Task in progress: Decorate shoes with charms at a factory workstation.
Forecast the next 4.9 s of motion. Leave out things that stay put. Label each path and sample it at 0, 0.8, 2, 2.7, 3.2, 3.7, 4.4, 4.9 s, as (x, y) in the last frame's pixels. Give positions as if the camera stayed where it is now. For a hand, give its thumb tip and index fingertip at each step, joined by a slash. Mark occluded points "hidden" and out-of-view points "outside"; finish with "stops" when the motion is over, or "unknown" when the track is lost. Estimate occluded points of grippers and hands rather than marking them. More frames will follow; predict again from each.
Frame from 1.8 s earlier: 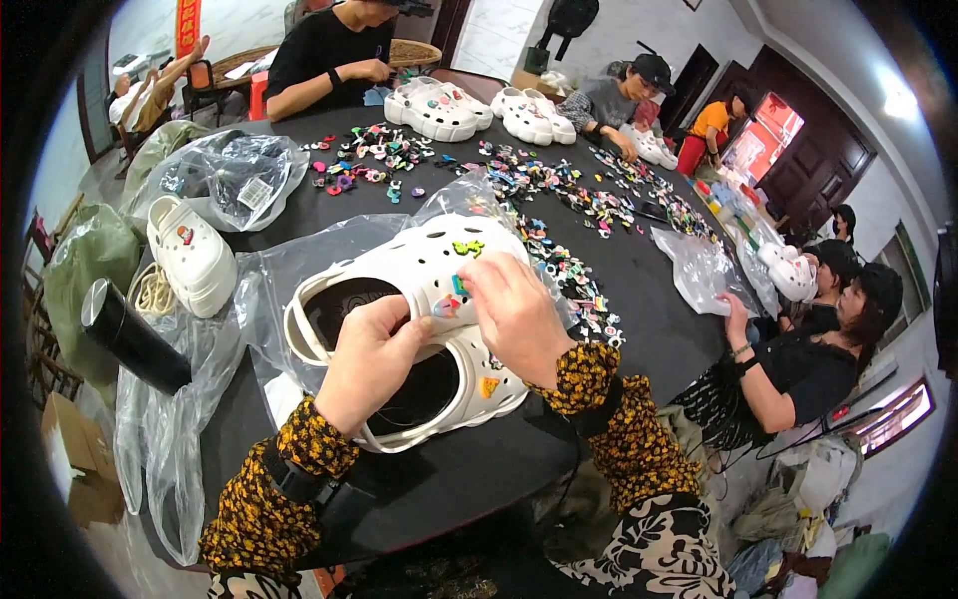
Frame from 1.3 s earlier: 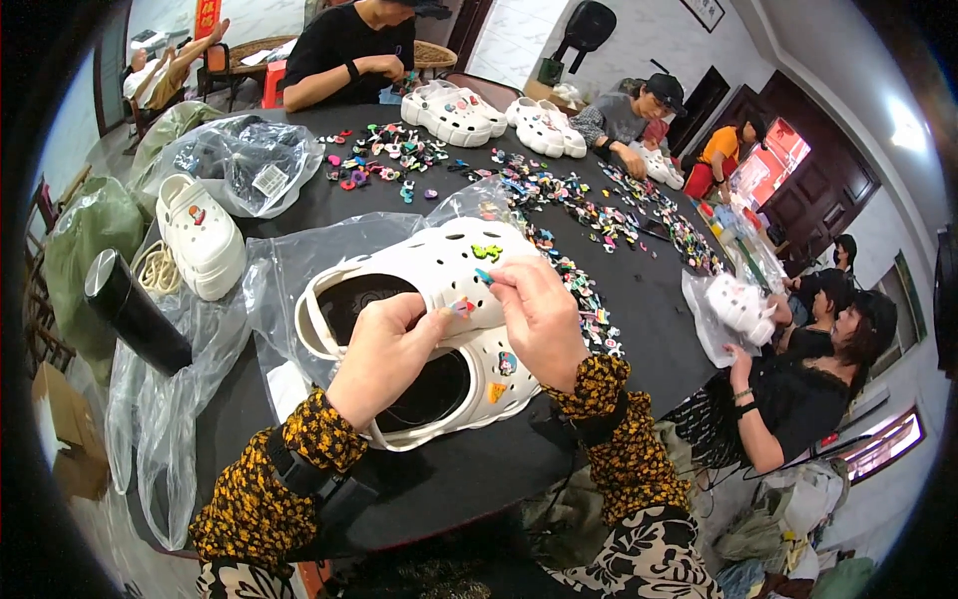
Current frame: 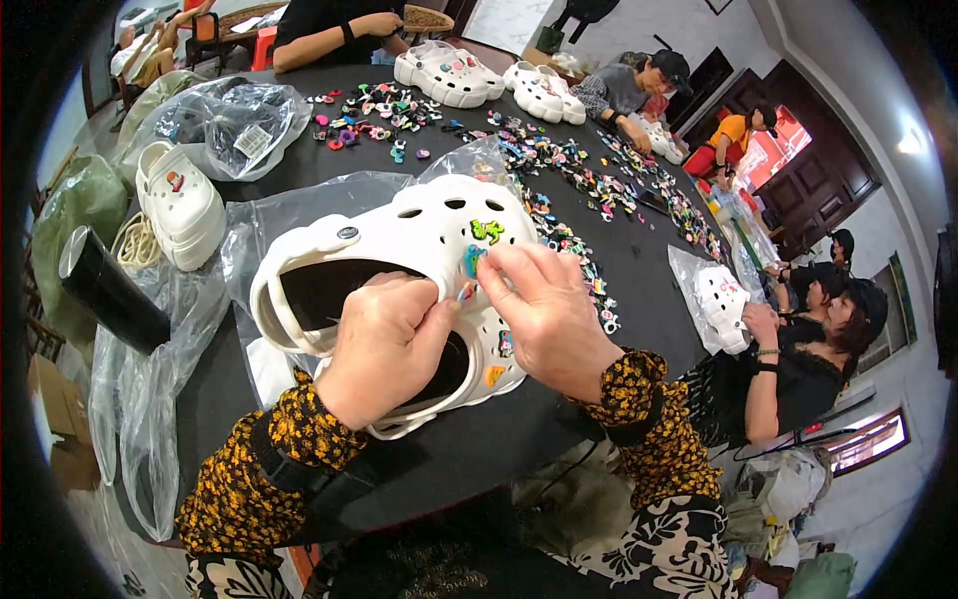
white clog with green and pink charms: (397, 262) (396, 255) (421, 255) (418, 320) (418, 320) (417, 317) (426, 317) (418, 318)
white clog with lime and pizza charms: (467, 367) (467, 367) (467, 367) (452, 417) (447, 426) stops
teal shoe charm: (473, 262) (467, 242) hidden hidden hidden hidden hidden hidden
orange and black shoe charm: hidden hidden hidden hidden hidden (614, 330) (565, 432) (593, 417)
left hand: (450, 305)/(423, 322) (434, 279)/(413, 303) (390, 257)/(388, 277) (393, 334)/(395, 327) (392, 335)/(374, 344) (398, 343)/(376, 352) (399, 337)/(379, 347) (389, 337)/(373, 340)
right hand: (513, 310)/(485, 264) (486, 259)/(481, 245) (609, 271)/(607, 273) (536, 417)/(529, 380) (598, 326)/(605, 319) (621, 336)/(612, 322) (560, 447)/(561, 415) (588, 432)/(586, 402)

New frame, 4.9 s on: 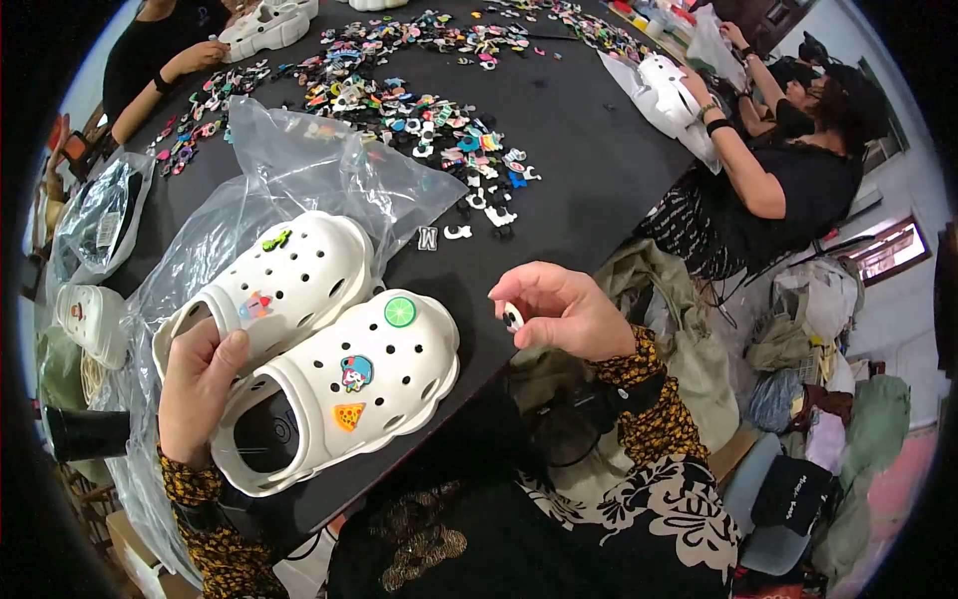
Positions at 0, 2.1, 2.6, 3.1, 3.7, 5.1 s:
white clog with green and pink charms: (269, 295) (250, 305) (246, 305) (239, 309) (253, 305) (253, 305)
orange and black shoe charm: (512, 317) (303, 265) (301, 276) (299, 292) (295, 265) (303, 292)
left hand: (239, 335)/(246, 339) (254, 317)/(265, 328) (255, 327)/(254, 346) (258, 337)/(258, 355) (245, 317)/(263, 332) (272, 323)/(287, 310)
right hand: (512, 341)/(495, 302) (304, 268)/(291, 262) (335, 280)/(296, 281) (329, 301)/(299, 296) (303, 274)/(288, 268) (329, 303)/(298, 298)

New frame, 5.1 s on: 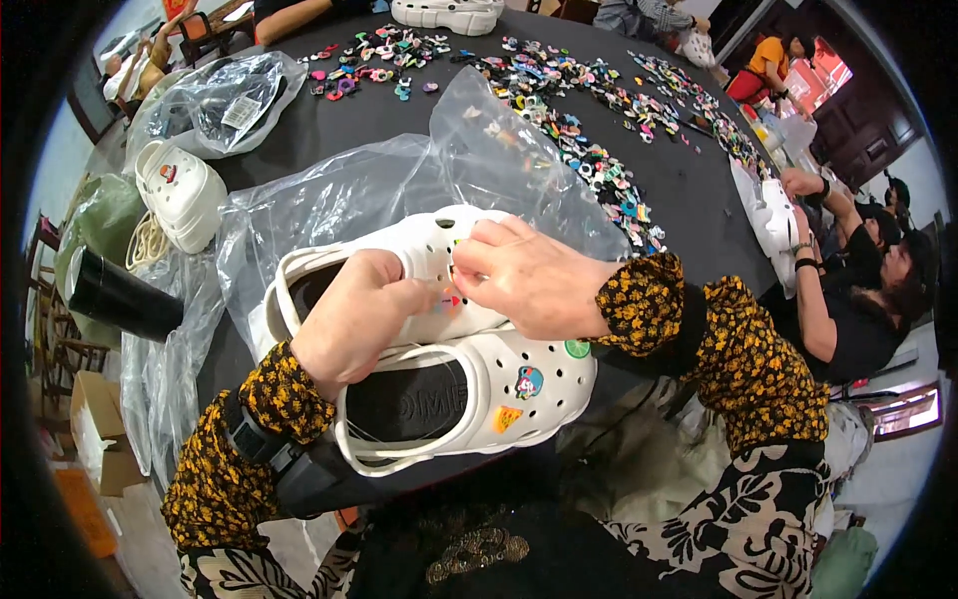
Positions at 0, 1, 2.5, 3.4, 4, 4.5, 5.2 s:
white clog with green and pink charms: (412, 267) (410, 252) (381, 241) (337, 167) (383, 152) (384, 245) (378, 240)
white clog with lime and pizza charms: (472, 397) (472, 397) (460, 381) (404, 265) (403, 223) (487, 274) (477, 274)
orange and black shoe charm: (454, 276) (464, 266) (407, 211) (344, 162) (384, 171) (412, 177) (410, 177)
clear plastic shoe bag: (404, 187) (404, 187) (404, 187) (404, 187) (506, 243) (422, 291) (414, 290)
left hand: (436, 293)/(448, 287) (417, 288)/(437, 267) (369, 372)/(337, 277) (309, 294)/(317, 262) (343, 232)/(360, 226) (260, 214)/(261, 207) (275, 234)/(281, 239)
right hand: (489, 296)/(459, 280) (509, 294)/(481, 265) (584, 358)/(571, 320) (572, 190)/(593, 155) (583, 227)/(577, 222) (595, 290)/(581, 276) (582, 304)/(573, 267)

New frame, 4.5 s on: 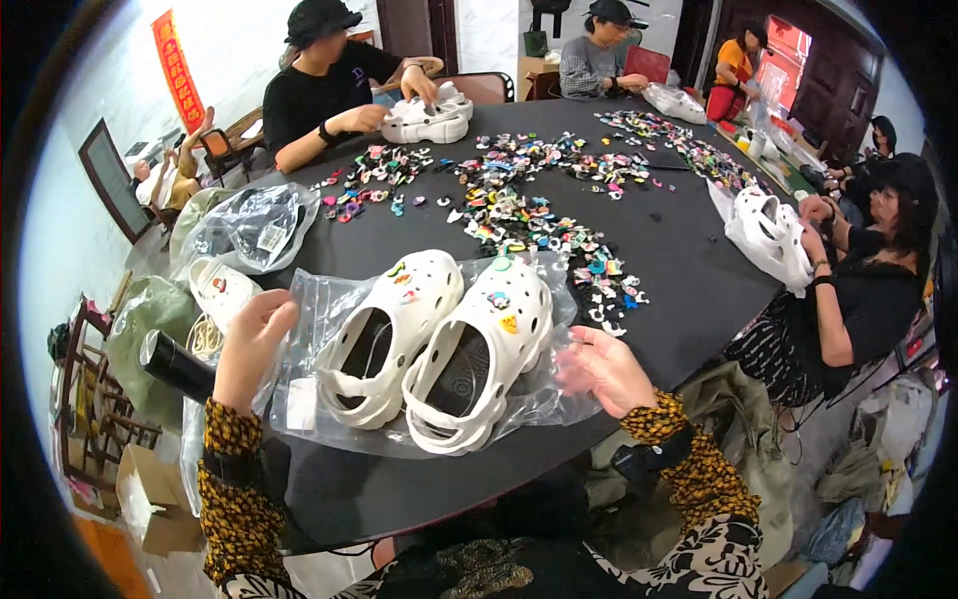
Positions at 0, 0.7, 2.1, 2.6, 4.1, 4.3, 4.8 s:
white clog with green and pink charms: (389, 332) (388, 330) (667, 238) (657, 250) stops
white clog with lime and pizza charms: (479, 347) (474, 348) (719, 236) (718, 265) stops
clear plastic shoe bag: (427, 367) (424, 367) (658, 307) (649, 298) stops
green woven sack: (726, 434) (726, 434) (726, 434) (726, 434) (705, 490) (697, 494) (731, 481)
left hand: (294, 314)/(294, 309) (308, 329)/(314, 333) (676, 266)/(663, 245) (519, 426)/(548, 395) (526, 404)/(528, 381) (518, 424)/(519, 400) (504, 438)/(521, 412)
right hand: (572, 345)/(565, 336) (558, 359)/(553, 329) (752, 236)/(748, 222) (732, 396)/(723, 383) (614, 586)/(616, 586) (591, 595)/(594, 597) (652, 483)/(653, 484)

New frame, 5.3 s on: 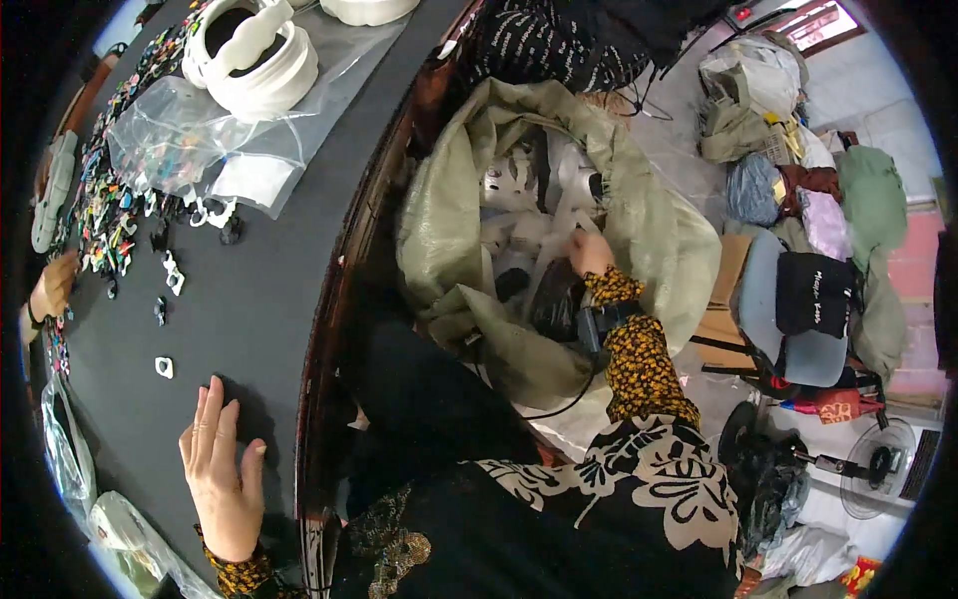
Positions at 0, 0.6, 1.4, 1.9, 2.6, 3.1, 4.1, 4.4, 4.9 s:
clear plastic shoe bag with barcode: hidden hidden (647, 263) (635, 256) (651, 204) (649, 179) hidden (185, 380) (208, 356)
white clog with pink and yellow charms: hidden hidden (636, 260) (634, 260) (629, 259) (627, 247) (146, 556) (205, 426) (215, 407)
white clog with starfish and blue charms: hidden hidden hidden hidden (650, 175) (644, 113) (197, 271) (132, 328) (154, 305)
bagged pair of black clogs: (557, 292) (563, 214) hidden hidden hidden hidden hidden hidden hidden
right hand: (560, 247)/(566, 244) (615, 206)/(618, 209) (662, 284)/(687, 279) (657, 267)/(663, 270) (708, 214)/(703, 217) (756, 177)/(741, 169) unknown

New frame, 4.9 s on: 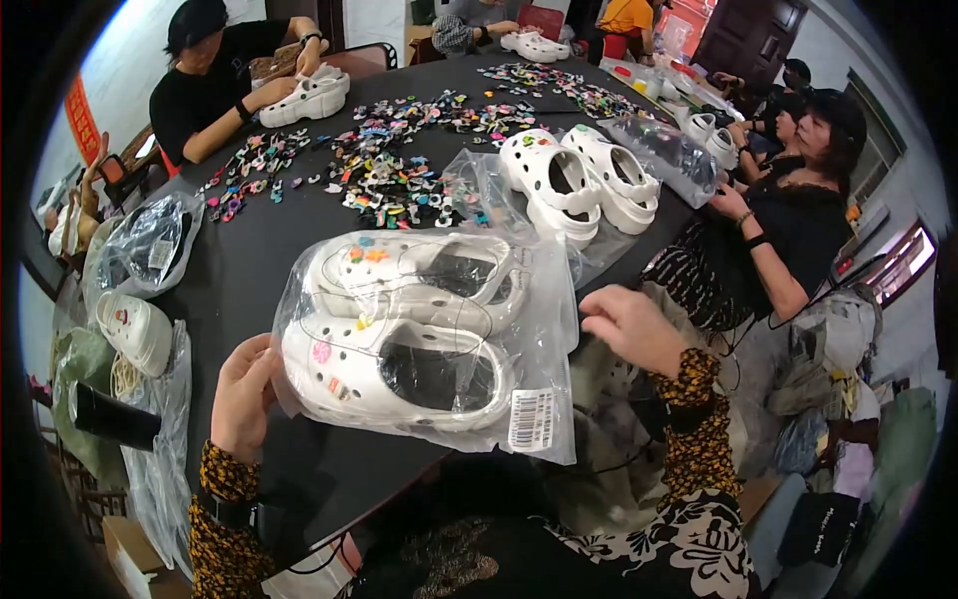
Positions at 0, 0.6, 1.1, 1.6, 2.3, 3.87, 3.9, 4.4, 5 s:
clear plastic shoe bag with barcode: (430, 341) (424, 331) (414, 336) (399, 325) (367, 337) (282, 316) stops
white clog with pink and yellow charms: (397, 374) (396, 377) (393, 369) (412, 357) (401, 402) (476, 254) (461, 254) (323, 317) (247, 333)
white clog with starfish and blue charms: (416, 279) (410, 277) (410, 271) (418, 253) (376, 278) (520, 156) (505, 154) (365, 215) (330, 323)
left hand: (271, 352)/(280, 339) (276, 348)/(278, 346) (265, 335)/(266, 337) (238, 316)/(240, 322) (238, 290)/(260, 295) (254, 343)/(237, 292) (299, 374)/(289, 316) (285, 395)/(293, 356) (226, 341)/(213, 319)
right hand: (589, 321)/(586, 308) (509, 338)/(484, 282) (442, 343)/(446, 300) (444, 314)/(450, 294) (458, 347)/(445, 325) (553, 232)/(570, 224) (540, 231)/(555, 222) (388, 291)/(398, 275) (378, 357)/(362, 334)

